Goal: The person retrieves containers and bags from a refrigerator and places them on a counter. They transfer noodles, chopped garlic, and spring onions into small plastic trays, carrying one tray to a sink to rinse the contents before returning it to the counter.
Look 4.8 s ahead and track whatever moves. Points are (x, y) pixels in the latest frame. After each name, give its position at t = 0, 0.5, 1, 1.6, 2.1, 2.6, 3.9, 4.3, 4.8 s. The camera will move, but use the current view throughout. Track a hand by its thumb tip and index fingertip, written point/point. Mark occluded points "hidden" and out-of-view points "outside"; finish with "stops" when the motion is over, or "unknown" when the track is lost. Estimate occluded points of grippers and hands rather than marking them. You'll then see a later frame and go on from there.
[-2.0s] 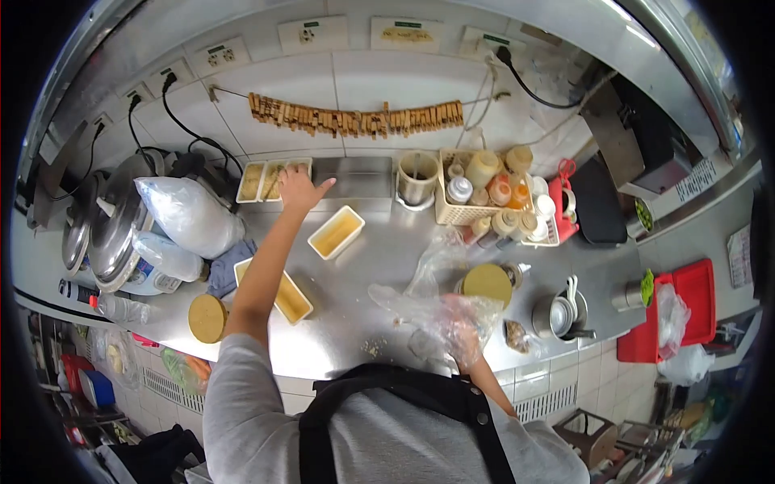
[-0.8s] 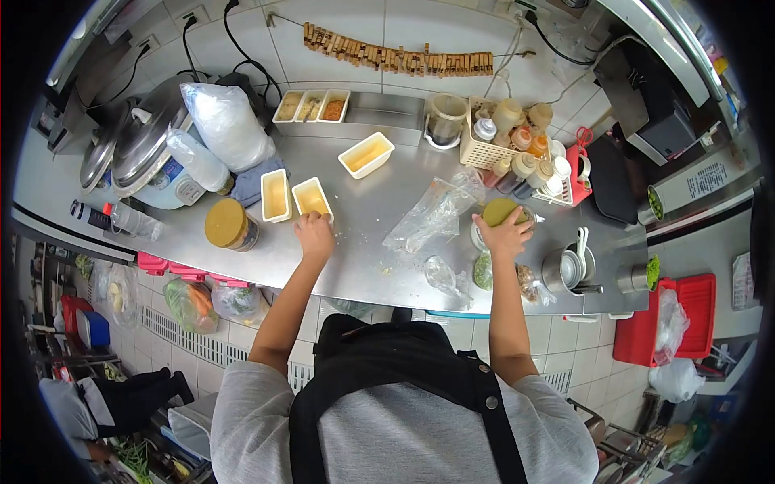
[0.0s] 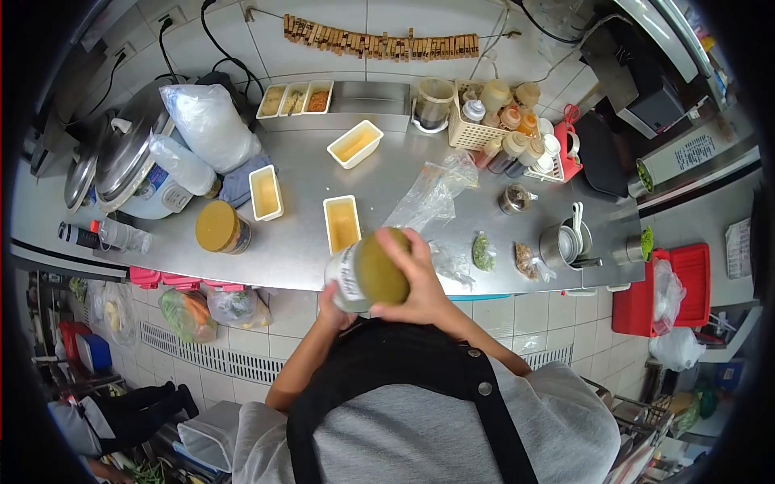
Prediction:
clear jar of chopped spring onions: (355, 277) (322, 283) (307, 237) (299, 228) (301, 225) (301, 223) (300, 219) (301, 219) (289, 222)
round gold jar lid: (384, 266) (389, 225) (423, 221) stops
left hand: (338, 286)/(350, 252) (281, 279)/(322, 269) (259, 242)/(292, 224) (269, 220)/(294, 218) (275, 216)/(294, 218) (275, 211)/(292, 213) (277, 208)/(283, 205) (276, 210)/(283, 205) (261, 218)/(282, 216)
right hand: (379, 305)/(382, 235) (390, 268)/(381, 202) (352, 221)/(347, 209) (314, 228)/(300, 217) (310, 234)/(298, 221) (309, 240)/(295, 222) (313, 236)/(299, 222) (321, 233)/(305, 218) (328, 230)/(322, 223)

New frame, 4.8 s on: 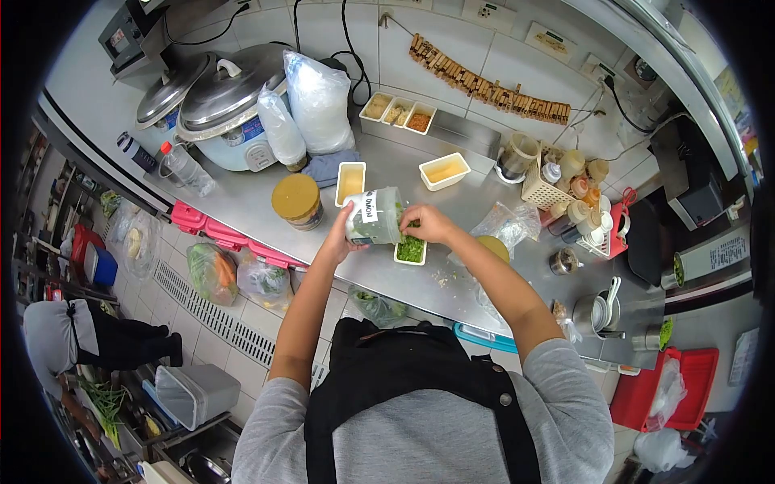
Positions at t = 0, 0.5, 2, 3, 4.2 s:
clear jar of chopped spring onions: (374, 217) (355, 225) stops
small clear bag for spring onions: (528, 298) (528, 298) (472, 266) (443, 257) (473, 235)
left hand: (351, 203)/(366, 209) (324, 225)/(334, 228) (475, 265)/(476, 255) (440, 232)/(444, 244) (425, 259)/(428, 238)
right hand: (406, 236)/(402, 229) (374, 212)/(379, 209) (491, 245)/(488, 253) (455, 248)/(457, 248) (471, 240)/(479, 217)

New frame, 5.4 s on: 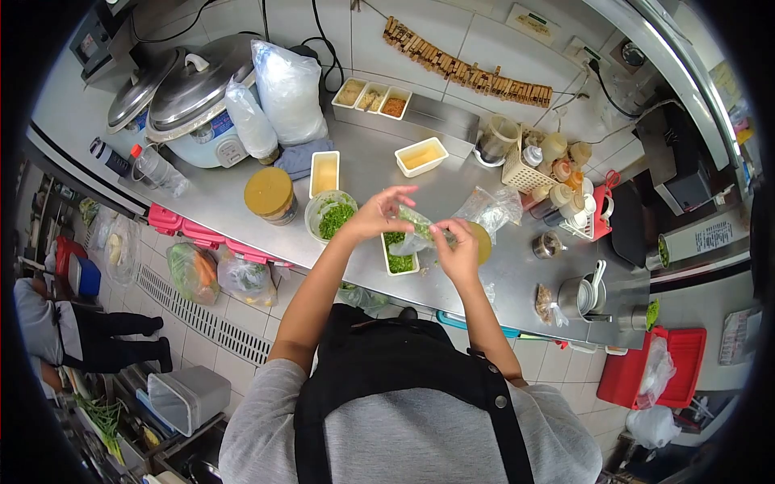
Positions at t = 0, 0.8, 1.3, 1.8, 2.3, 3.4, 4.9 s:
left hand: (411, 232)/(415, 202) (396, 210)/(395, 208) (387, 201)/(390, 196) (391, 201)/(393, 192) (392, 197)/(390, 185) (401, 249)/(398, 225) (409, 219)/(414, 205)
right hand: (432, 230)/(439, 227) (425, 228)/(434, 217) (434, 220)/(439, 222) (427, 220)/(433, 218) (425, 223)/(434, 222) (409, 224)/(410, 198) (396, 250)/(410, 242)

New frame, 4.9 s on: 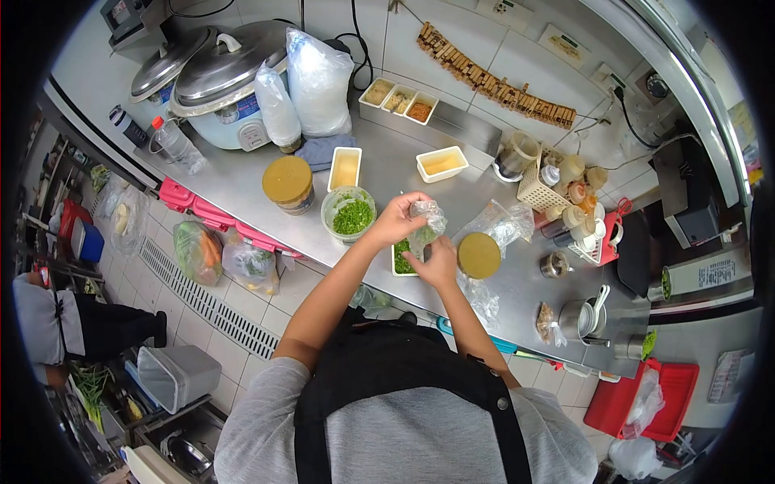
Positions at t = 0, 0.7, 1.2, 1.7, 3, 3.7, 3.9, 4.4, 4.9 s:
white rectangular plastic tray: (403, 254) (403, 254) (403, 254) (403, 254) (403, 254) (413, 245) (413, 237) (483, 123) (471, 129)
small clear bag for spring onions: (425, 225) (433, 231) (435, 219) (437, 220) (483, 232) (522, 266) stops
left hand: (427, 223)/(433, 209) (413, 246)/(425, 216) (410, 238)/(413, 218) (401, 234)/(409, 220) (403, 243)/(406, 237) (413, 245)/(413, 241) (412, 242)/(411, 236) (409, 235)/(409, 229) (391, 249)/(384, 235)
right hand: (408, 252)/(423, 246) (438, 248)/(443, 247) (422, 251)/(433, 240) (415, 253)/(428, 243) (451, 244)/(456, 243) (421, 262)/(425, 266) (422, 251)/(427, 253) (488, 138)/(488, 144) (503, 194)/(505, 200)

